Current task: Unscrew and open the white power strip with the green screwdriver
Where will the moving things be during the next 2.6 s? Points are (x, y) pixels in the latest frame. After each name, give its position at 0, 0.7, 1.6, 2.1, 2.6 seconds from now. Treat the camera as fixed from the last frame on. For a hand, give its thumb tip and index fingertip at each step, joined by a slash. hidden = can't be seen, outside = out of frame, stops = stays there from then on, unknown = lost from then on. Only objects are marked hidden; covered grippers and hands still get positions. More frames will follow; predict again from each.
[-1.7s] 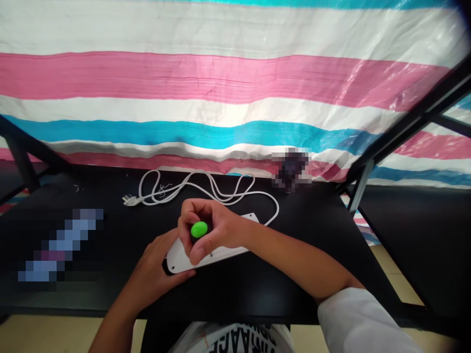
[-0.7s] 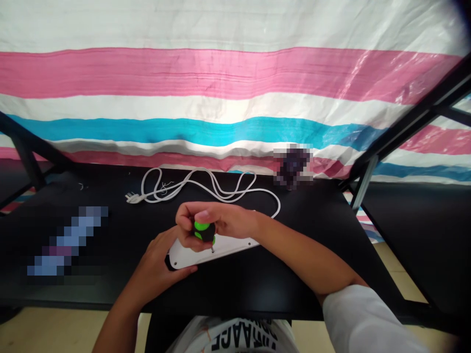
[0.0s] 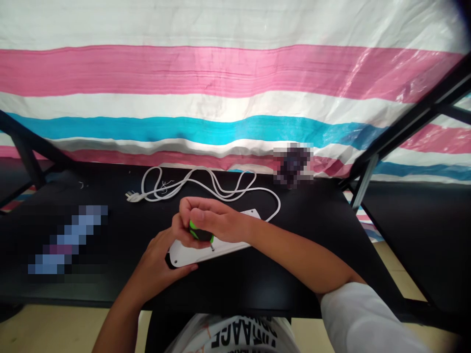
right hand: (185, 217)/(191, 230) (184, 202)/(191, 242) (194, 238)/(191, 222) (194, 220)/(193, 222) (194, 226)/(188, 227)

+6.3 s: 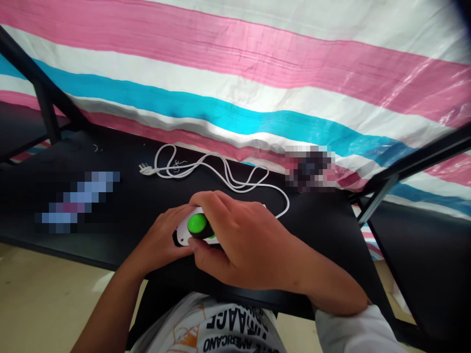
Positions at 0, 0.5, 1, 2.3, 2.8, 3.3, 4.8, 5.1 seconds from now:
green and black screwdriver: (202, 227) (218, 231) (221, 220) (221, 223) (226, 227) (223, 221) (226, 225) (225, 227)
right hand: (197, 240)/(192, 212) (197, 234)/(201, 230) (213, 228)/(200, 210) (217, 237)/(201, 220) (231, 237)/(217, 232) (208, 233)/(207, 225) (226, 235)/(211, 222) (231, 238)/(210, 226)

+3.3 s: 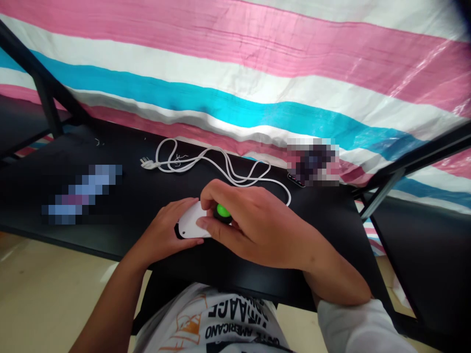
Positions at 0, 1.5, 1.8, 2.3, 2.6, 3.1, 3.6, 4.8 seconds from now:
green and black screwdriver: (223, 213) (226, 217) (225, 219) (221, 210) (228, 210) (228, 198) (190, 188) (163, 176)
left hand: (201, 236)/(199, 202) (202, 237)/(198, 200) (202, 237)/(198, 200) (203, 237)/(199, 201) (204, 240)/(198, 200) (204, 241)/(198, 200) (200, 245)/(190, 194) (195, 237)/(189, 208)
right hand: (208, 224)/(206, 217) (226, 227)/(211, 213) (231, 230)/(210, 217) (211, 219)/(208, 210) (232, 217)/(206, 195) (233, 207)/(214, 183) (198, 191)/(182, 173) (123, 141)/(149, 173)

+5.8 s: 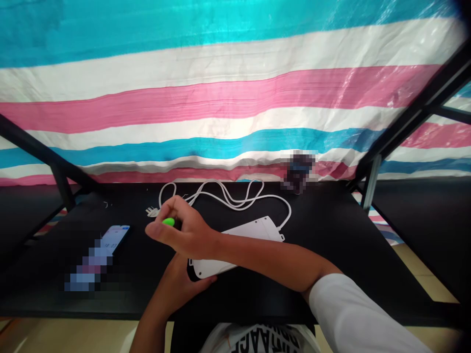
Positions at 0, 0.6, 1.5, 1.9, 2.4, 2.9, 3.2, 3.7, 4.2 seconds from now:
green and black screwdriver: (171, 227) (173, 219) (176, 221) (178, 222) (177, 215) (176, 215) (172, 223) stops

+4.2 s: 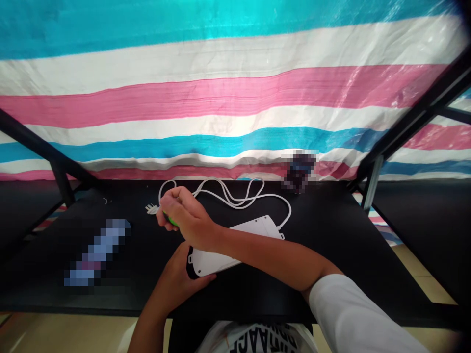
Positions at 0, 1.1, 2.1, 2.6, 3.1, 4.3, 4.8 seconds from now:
green and black screwdriver: (172, 220) (174, 214) (174, 218) (175, 220) (175, 218) (181, 226) (182, 228)
right hand: (153, 203)/(161, 209) (144, 208)/(154, 213) (160, 193)/(155, 213) (152, 200)/(161, 205) (152, 194)/(164, 211) (160, 203)/(176, 223) (154, 207)/(181, 231)

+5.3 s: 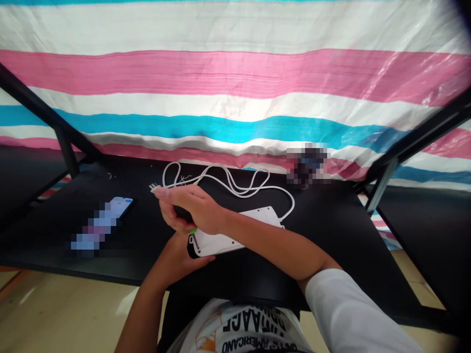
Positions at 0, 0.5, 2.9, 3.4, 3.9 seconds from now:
green and black screwdriver: (185, 219) (184, 222) (182, 238) (179, 240) (171, 240)
left hand: (211, 253)/(201, 229) (213, 255)/(202, 230) (211, 253)/(197, 236) (208, 253)/(195, 238) (209, 252)/(196, 227)
right hand: (149, 192)/(178, 217) (150, 196)/(177, 224) (150, 217)/(166, 236) (151, 250)/(162, 243) (133, 239)/(150, 248)

